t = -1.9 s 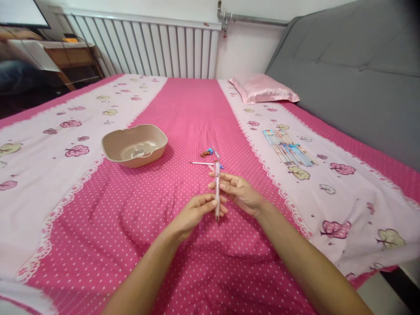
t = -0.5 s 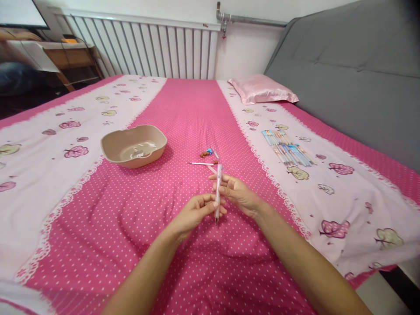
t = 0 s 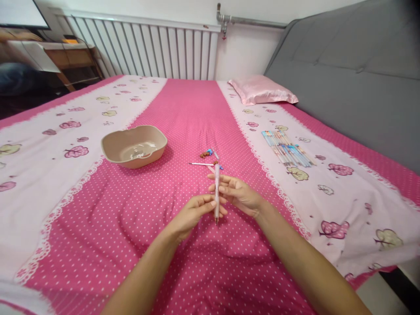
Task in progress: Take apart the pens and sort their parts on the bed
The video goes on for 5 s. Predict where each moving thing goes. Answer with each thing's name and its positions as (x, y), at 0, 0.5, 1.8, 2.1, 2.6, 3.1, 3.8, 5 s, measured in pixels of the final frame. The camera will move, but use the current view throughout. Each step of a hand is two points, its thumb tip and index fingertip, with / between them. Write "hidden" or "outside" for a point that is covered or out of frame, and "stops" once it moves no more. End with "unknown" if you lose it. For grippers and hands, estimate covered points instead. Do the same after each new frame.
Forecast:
pale pink pen: (217, 192) (218, 193) (217, 198) (215, 208) (217, 186) (217, 197) (217, 199) (196, 180)
left hand: (220, 203)/(227, 204) (220, 203)/(226, 206) (215, 199)/(215, 196) (213, 200)/(212, 198) (218, 201)/(210, 205) (219, 202)/(229, 204) (222, 210)/(220, 215) (207, 188)/(206, 187)
right hand: (219, 189)/(210, 177) (218, 189)/(210, 178) (216, 201)/(214, 187) (217, 205)/(213, 196) (215, 196)/(214, 180) (217, 191)/(211, 183) (216, 196)/(209, 188) (205, 200)/(205, 199)

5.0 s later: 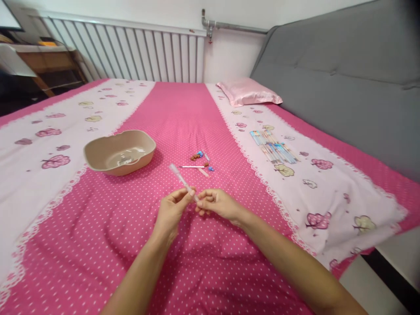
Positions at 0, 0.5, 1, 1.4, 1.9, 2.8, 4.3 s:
pale pink pen: (185, 185) (234, 154) (268, 155) (265, 154) (265, 152) (259, 152) (259, 152)
pink pen grip section: (203, 172) (203, 172) (203, 172) (203, 172) (203, 172) (203, 172) (187, 188)
left hand: (197, 192)/(195, 191) (200, 196)/(197, 192) (201, 196)/(198, 193) (199, 195)/(197, 193) (200, 195)/(198, 194) (200, 196)/(199, 195) (187, 190)/(190, 193)
right hand: (195, 204)/(196, 203) (234, 166)/(235, 167) (266, 161)/(267, 162) (266, 161)/(267, 161) (269, 158)/(269, 158) (267, 159)/(270, 162) (189, 193)/(193, 189)

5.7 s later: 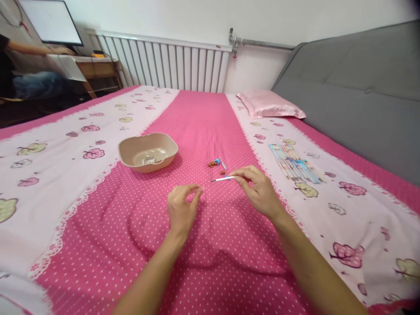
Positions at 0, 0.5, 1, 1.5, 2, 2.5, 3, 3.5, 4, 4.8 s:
pink pen grip section: (199, 189) (201, 189) (204, 191) (205, 193) (205, 194) (199, 192) (198, 192) (206, 190) (208, 190) (209, 193)
white pen refill: (223, 179) (220, 184) (217, 187) (220, 187) (214, 190) (209, 188) (208, 187) (208, 185) (209, 186) (212, 190)
translucent pen barrel: (224, 164) (224, 164) (224, 164) (224, 164) (224, 164) (223, 164) (230, 171) (241, 181) (245, 180) (243, 184)
left hand: (202, 190)/(199, 188) (203, 191)/(201, 189) (206, 193)/(204, 191) (209, 195)/(208, 192) (210, 196)/(208, 193) (205, 194)/(204, 192) (203, 193)/(202, 191) (207, 193)/(204, 189) (208, 192)/(204, 189) (210, 195)/(208, 191)
right hand: (236, 176)/(229, 175) (233, 180)/(227, 180) (229, 183)/(220, 180) (230, 186)/(220, 174) (223, 200)/(218, 168) (225, 167)/(227, 166) unknown

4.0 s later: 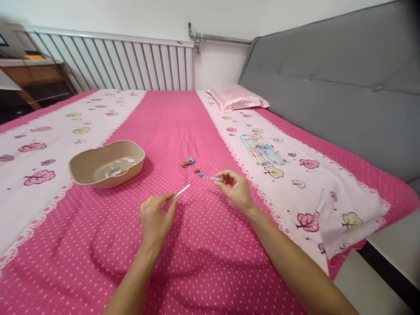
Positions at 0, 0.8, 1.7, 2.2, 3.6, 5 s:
pink pen grip section: (175, 197) (177, 200) (182, 201) (182, 201) (183, 203) (179, 204)
white pen refill: (182, 191) (185, 194) (192, 196) (192, 196) (193, 198) hidden
translucent pen barrel: (212, 179) (210, 184) (202, 190) (200, 192) (198, 195) (193, 200)
left hand: (178, 199)/(175, 195) (180, 201)/(179, 198) (185, 204)/(184, 200) (185, 204)/(185, 201) (186, 205)/(186, 202) (182, 205)/(182, 203)
right hand: (215, 183)/(216, 178) (216, 180)/(218, 176) (208, 188)/(210, 182) (206, 190)/(207, 184) (206, 194)/(206, 188) (204, 196)/(201, 195)

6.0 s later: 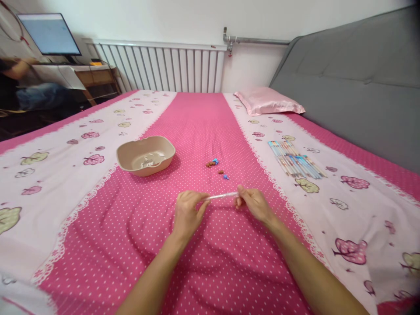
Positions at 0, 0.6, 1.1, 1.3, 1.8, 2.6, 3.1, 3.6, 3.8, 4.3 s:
right hand: (238, 188)/(237, 204) (231, 196)/(228, 194) (235, 190)/(232, 204) (233, 194)/(232, 192) (231, 196)/(227, 189) (231, 198)/(226, 191) (230, 198)/(229, 201) (227, 200)/(224, 197) (230, 196)/(224, 196) (226, 199)/(229, 206)

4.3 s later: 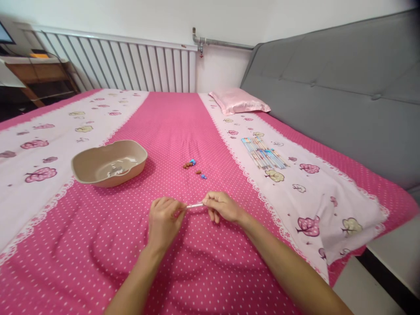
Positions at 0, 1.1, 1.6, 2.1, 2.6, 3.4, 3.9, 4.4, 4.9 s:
pink pen grip section: (185, 207) (181, 203) (194, 206) hidden hidden hidden hidden hidden hidden
translucent pen barrel: (198, 205) (176, 183) (177, 193) (241, 162) hidden hidden hidden hidden hidden
left hand: (185, 207)/(184, 212) (185, 200)/(183, 198) (195, 205)/(195, 204) (190, 203)/(192, 206) (186, 205)/(191, 209) (183, 205)/(188, 206) (182, 205)/(186, 206) (178, 206)/(182, 205) (174, 205)/(178, 206)
right hand: (202, 202)/(206, 209) (191, 224)/(187, 213) (192, 210)/(192, 223) (244, 166)/(242, 171) (207, 176)/(215, 165) (184, 171)/(187, 171) (187, 178)/(188, 178) (193, 181)/(192, 182) unknown

